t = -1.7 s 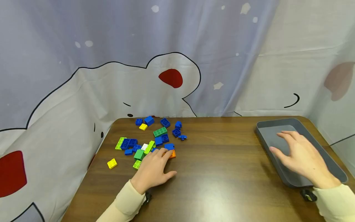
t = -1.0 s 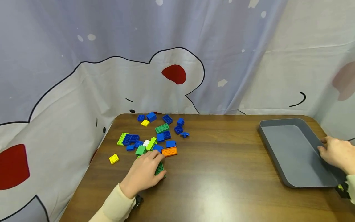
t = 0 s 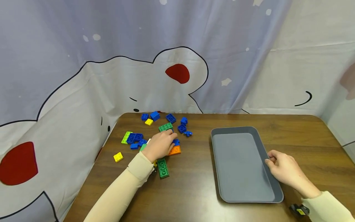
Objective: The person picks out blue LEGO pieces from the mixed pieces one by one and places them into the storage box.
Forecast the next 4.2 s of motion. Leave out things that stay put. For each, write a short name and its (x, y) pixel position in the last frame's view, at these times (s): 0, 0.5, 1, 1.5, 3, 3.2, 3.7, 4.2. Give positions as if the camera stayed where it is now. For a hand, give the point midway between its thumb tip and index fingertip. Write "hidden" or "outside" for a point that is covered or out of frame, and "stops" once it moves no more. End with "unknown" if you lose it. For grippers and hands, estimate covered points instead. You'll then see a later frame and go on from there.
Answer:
gray storage tray: (244, 163) (225, 171) (221, 172) (218, 172) stops
blue square LEGO brick: (176, 142) (176, 142) (174, 144) (173, 142) (211, 175) stops
left hand: (174, 140) (174, 141) (174, 142) (173, 140) (209, 171) (214, 172) (208, 164) (182, 149)
right hand: (262, 158) (243, 163) (240, 163) (235, 162) stops

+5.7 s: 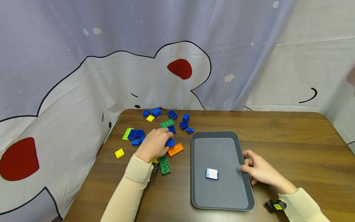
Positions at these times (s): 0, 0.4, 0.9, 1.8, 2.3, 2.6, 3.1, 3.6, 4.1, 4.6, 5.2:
blue square LEGO brick: (170, 142) (184, 147) (200, 159) (204, 163) stops
small narrow blue LEGO brick: (147, 169) (147, 169) (147, 169) (147, 169) (147, 169) (147, 169) (147, 169) (147, 169) (148, 173) (154, 178) (191, 165)
left hand: (170, 142) (184, 147) (200, 158) (203, 162) (202, 162) (191, 162) (166, 163) (151, 169) (148, 172) (155, 176) (191, 163)

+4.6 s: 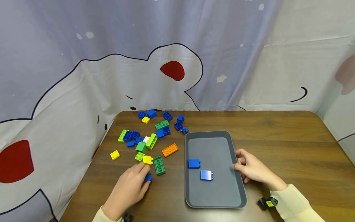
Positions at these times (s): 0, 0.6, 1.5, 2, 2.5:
small narrow blue LEGO brick: (148, 178) (183, 164) (213, 157) (213, 158) (219, 162)
left hand: (150, 176) (183, 163) (212, 155) (213, 155) (202, 149)

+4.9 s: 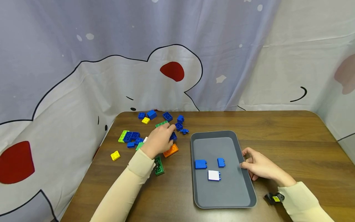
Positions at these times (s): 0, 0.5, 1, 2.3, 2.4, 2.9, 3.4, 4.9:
blue square LEGO brick: (173, 137) (187, 146) (202, 165) (210, 188) stops
left hand: (173, 134) (186, 144) (200, 163) (213, 181) (212, 179) (199, 164) (173, 146) (162, 138)

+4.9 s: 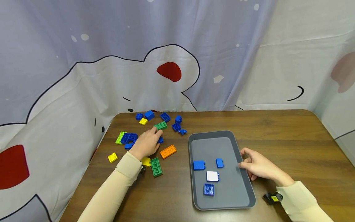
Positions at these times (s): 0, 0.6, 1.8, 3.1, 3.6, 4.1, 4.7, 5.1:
blue square LEGO brick: (160, 140) (163, 140) (205, 166) (219, 180) (220, 181) (225, 188) stops
left hand: (160, 138) (163, 138) (204, 164) (216, 176) (217, 177) (219, 170) (190, 137) (184, 132)

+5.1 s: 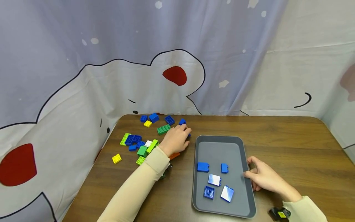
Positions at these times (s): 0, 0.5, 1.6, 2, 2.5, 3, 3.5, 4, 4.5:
blue star-shaped LEGO piece: (189, 136) (186, 139) (198, 148) (201, 160) (204, 176) (201, 184) stops
left hand: (188, 135) (186, 139) (196, 147) (203, 161) (204, 173) (207, 167) (196, 145) (188, 136) (185, 134)

